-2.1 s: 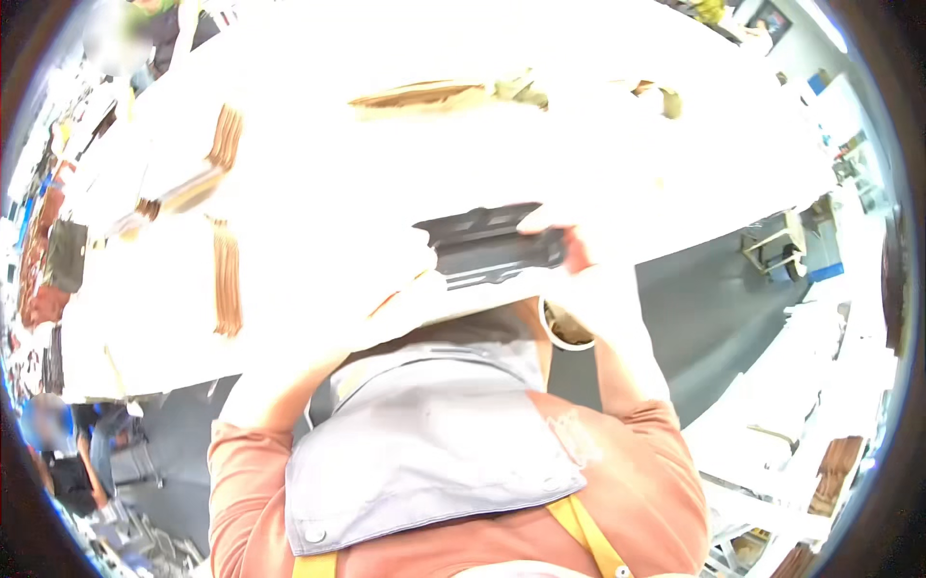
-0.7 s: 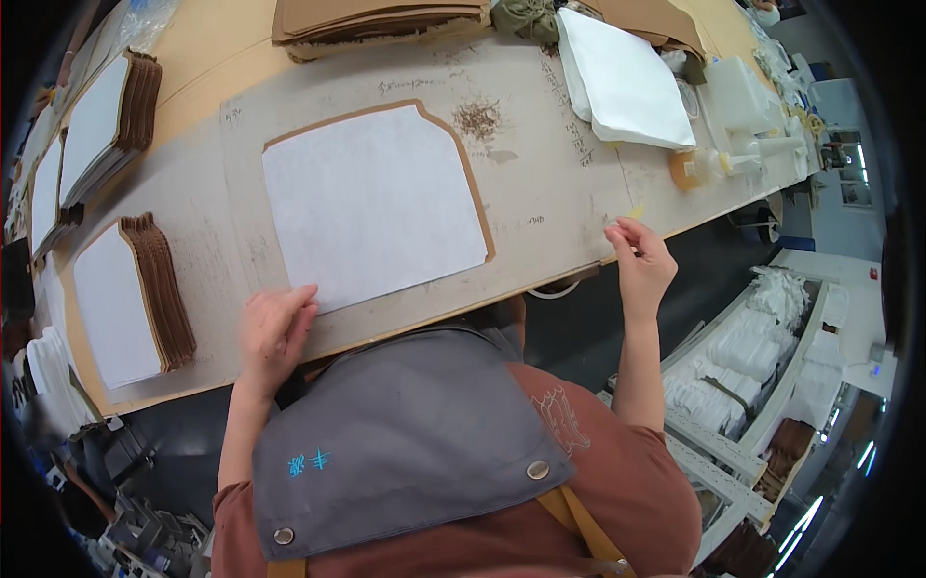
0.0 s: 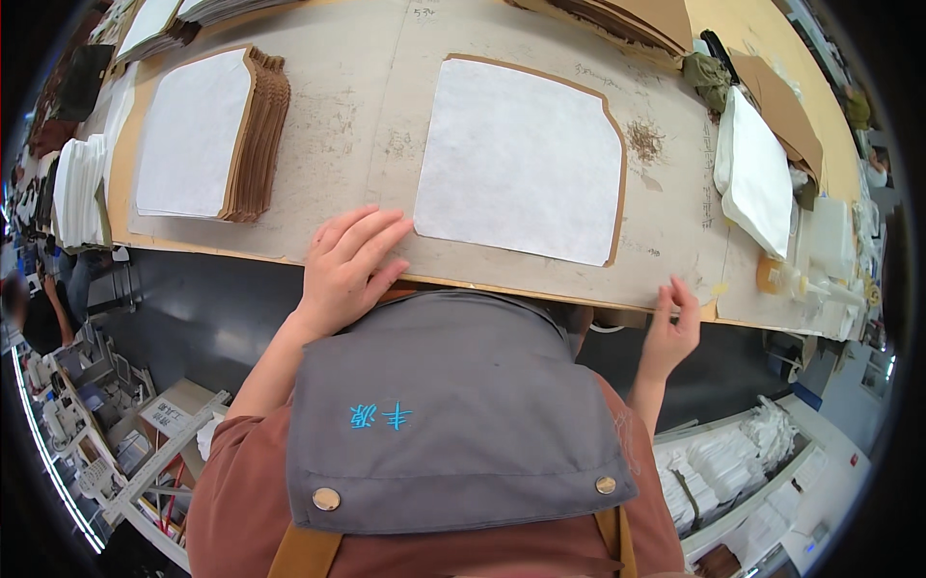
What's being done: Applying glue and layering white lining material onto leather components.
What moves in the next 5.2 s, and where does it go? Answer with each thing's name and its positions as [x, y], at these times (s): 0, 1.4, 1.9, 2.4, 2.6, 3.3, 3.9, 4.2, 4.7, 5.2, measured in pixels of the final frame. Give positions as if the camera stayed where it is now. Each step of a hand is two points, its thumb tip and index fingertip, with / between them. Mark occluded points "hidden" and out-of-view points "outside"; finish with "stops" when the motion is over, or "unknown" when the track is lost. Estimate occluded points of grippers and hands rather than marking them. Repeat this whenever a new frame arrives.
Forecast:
leather panel with white lining: [521, 162] [481, 188] [473, 184] [478, 181] [472, 188] [212, 162] [200, 140] [191, 130] stops
left hand: [395, 259]/[405, 227] [386, 131]/[404, 126] [361, 126]/[383, 118] [364, 124]/[384, 121] [371, 149]/[376, 147] [157, 179]/[152, 154] [156, 145]/[155, 126] [150, 150]/[138, 127] [362, 157]/[352, 135] [411, 102]/[411, 113]
right hand: [662, 287]/[672, 280] [604, 155]/[623, 133] [571, 158]/[575, 141] [576, 149]/[575, 142] [579, 156]/[583, 137] [285, 127]/[280, 122] [251, 112]/[252, 107] [281, 123]/[275, 96] [419, 157]/[411, 125] [532, 125]/[528, 82]

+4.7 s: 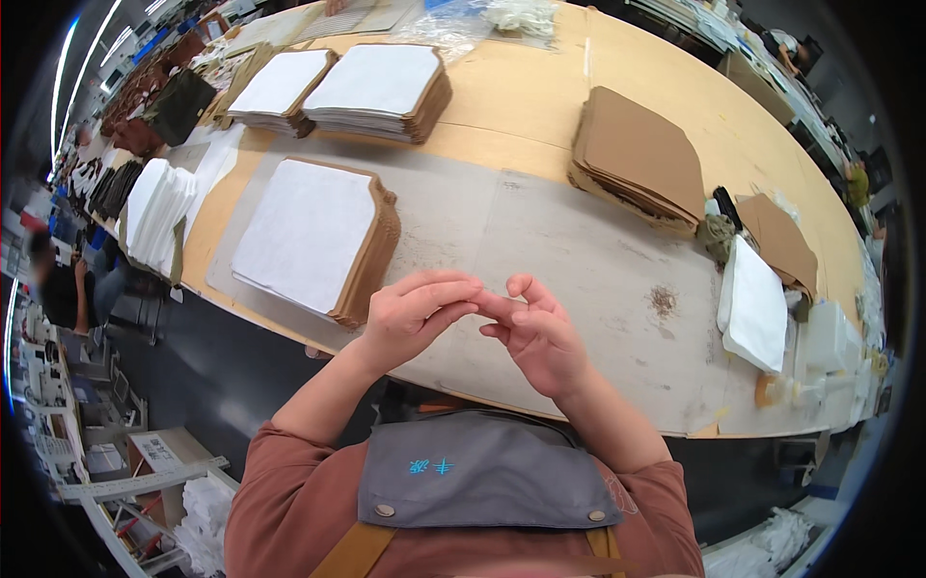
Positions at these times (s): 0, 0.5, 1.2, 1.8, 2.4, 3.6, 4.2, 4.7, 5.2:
brown leather panel: [644, 147] [644, 147] [638, 141] [642, 137] [682, 145] [639, 137] [583, 293] [571, 319] [571, 319]
left hand: [470, 305]/[470, 289] [508, 270]/[507, 278] [388, 386]/[397, 375] [418, 376]/[435, 369] [444, 367]/[459, 363] [449, 365]/[444, 366] [487, 340]/[513, 305] [477, 352]/[507, 343] [433, 344]/[462, 335]
right hand: [514, 313]/[510, 289] [585, 293]/[583, 258] [646, 188]/[644, 178] [653, 176]/[655, 181] [688, 313]/[662, 307] [661, 185]/[668, 186] [590, 359]/[593, 353] [745, 364]/[754, 343] [777, 418]/[794, 395]

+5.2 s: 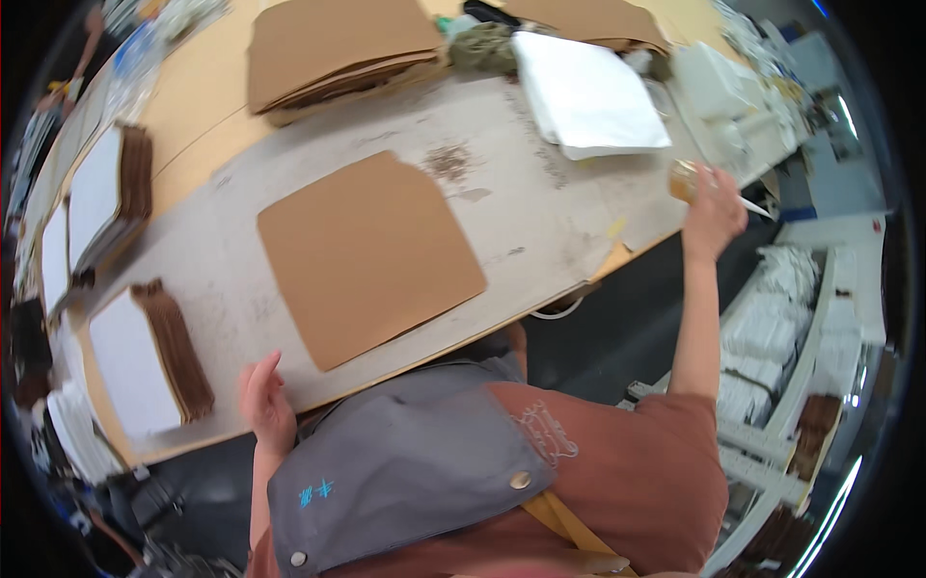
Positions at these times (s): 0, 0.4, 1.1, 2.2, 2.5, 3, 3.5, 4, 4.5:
glue squeeze bottle: [697, 184] [585, 173] [482, 170] [489, 165] [487, 166] [491, 145] [497, 162] [494, 169] [487, 178]
left hand: [268, 377]/[276, 354] [297, 346]/[285, 314] [352, 371]/[344, 319] [290, 307]/[292, 283] [291, 305]/[293, 282] [289, 304]/[292, 281] [289, 304]/[292, 284] [282, 300]/[283, 281] [283, 299]/[284, 281]
right hand: [701, 198]/[707, 166] [596, 189]/[573, 135] [459, 200]/[475, 134] [482, 177]/[494, 143] [480, 174]/[493, 141] [478, 176]/[508, 103] [490, 181]/[510, 122] [484, 176]/[497, 148] [475, 184]/[493, 154]

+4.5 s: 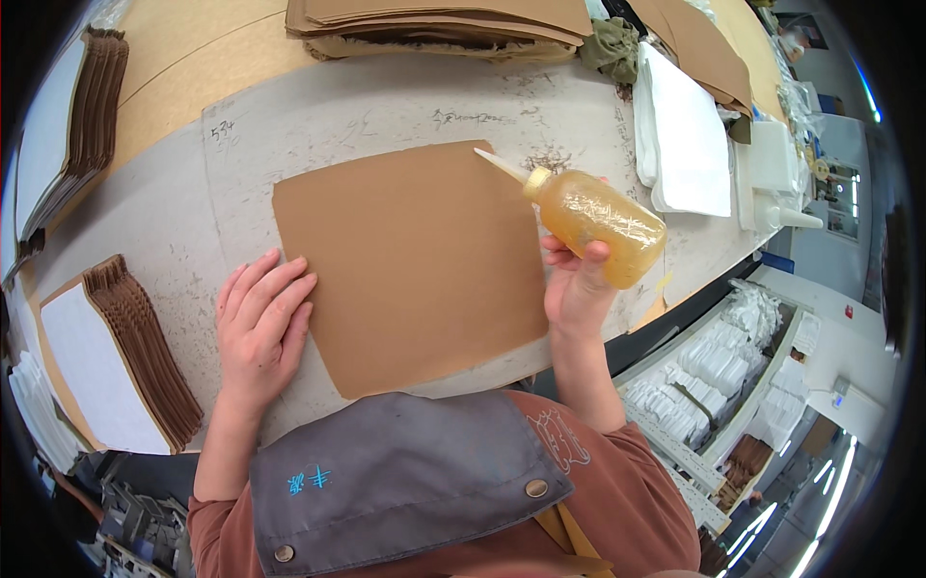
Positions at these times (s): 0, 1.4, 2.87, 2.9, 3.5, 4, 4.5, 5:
glue squeeze bottle: [600, 225] [439, 221] [541, 226] [534, 225] [409, 169] [443, 167] [487, 175] [383, 125]
left hand: [300, 302]/[306, 281] [311, 311]/[317, 285] [300, 299]/[307, 282] [301, 299]/[308, 282] [293, 355]/[292, 335] [283, 384]/[276, 371] [265, 380]/[257, 380] [275, 398]/[271, 395]
right hand: [606, 248]/[596, 184] [415, 271]/[431, 166] [531, 265]/[534, 173] [525, 264]/[529, 170] [385, 218]/[395, 122] [472, 200]/[426, 105] [518, 227]/[442, 102] [375, 155]/[365, 81]

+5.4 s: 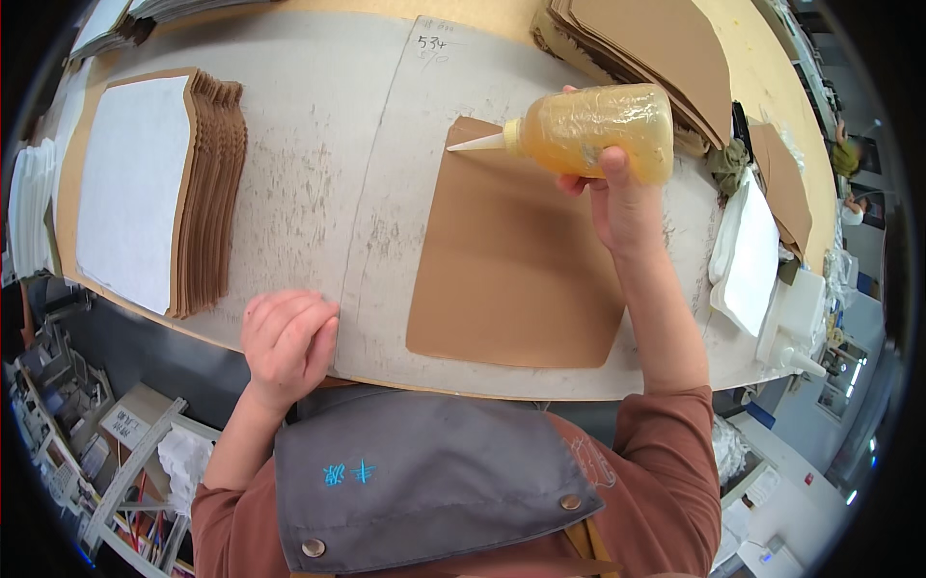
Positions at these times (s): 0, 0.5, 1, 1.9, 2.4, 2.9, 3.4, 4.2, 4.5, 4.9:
glue squeeze bottle: [596, 133] [584, 176] [564, 244] [745, 244] [720, 226] [717, 234] [723, 245] [721, 272] [721, 273] [714, 297]
left hand: [328, 316]/[329, 309] [327, 314]/[330, 308] [327, 311]/[331, 308] [302, 305]/[309, 294] [287, 301]/[298, 289] [285, 301]/[296, 289] [285, 299]/[295, 288] [283, 297]/[291, 286] stops
right hand: [612, 148]/[576, 99] [603, 202]/[557, 132] [580, 291]/[527, 190] [769, 270]/[730, 208] [738, 253]/[705, 184] [732, 265]/[700, 188] [726, 277]/[710, 201] [726, 301]/[700, 227] [729, 303]/[707, 228] [718, 331]/[689, 248]

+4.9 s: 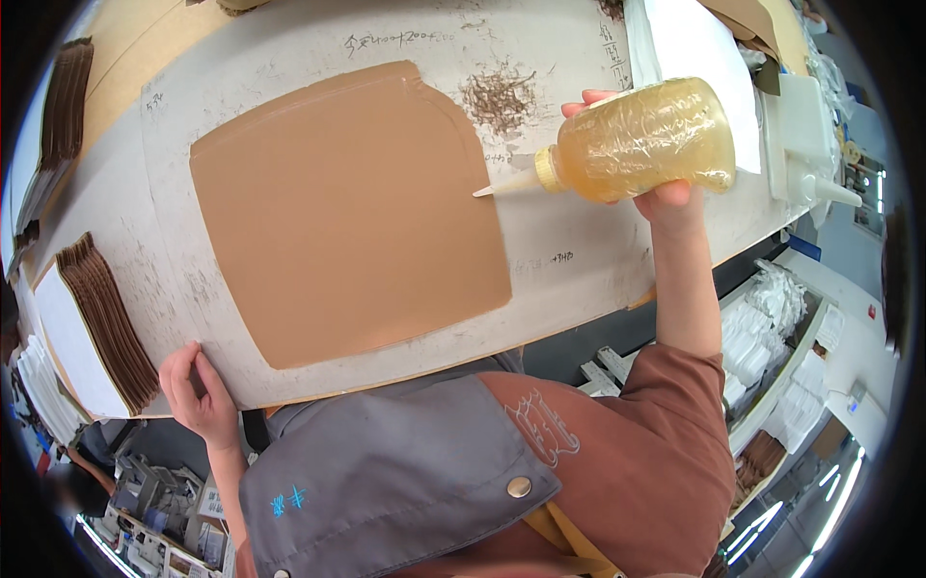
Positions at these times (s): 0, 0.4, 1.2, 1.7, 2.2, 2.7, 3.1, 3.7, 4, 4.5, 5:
glue squeeze bottle: [644, 142] [648, 202] [644, 321] [615, 341] [548, 375] [445, 404] [383, 435] [475, 441] [526, 427] [605, 390] [574, 356]
left hand: [195, 356]/[190, 347] [194, 355]/[189, 344] [193, 348]/[189, 338] [199, 347]/[197, 339] [209, 351]/[205, 345] [221, 352]/[216, 348] [223, 351]/[217, 346] [217, 348]/[213, 344] [209, 348]/[207, 340] stops
right hand: [662, 197]/[580, 88] [680, 273]/[603, 134] [643, 401]/[631, 262] [610, 404]/[602, 268] [539, 446]/[534, 298] [438, 477]/[426, 334] [376, 446]/[349, 372] [445, 486]/[450, 382] [478, 477]/[515, 359] [564, 441]/[607, 314] [577, 418]/[567, 274]

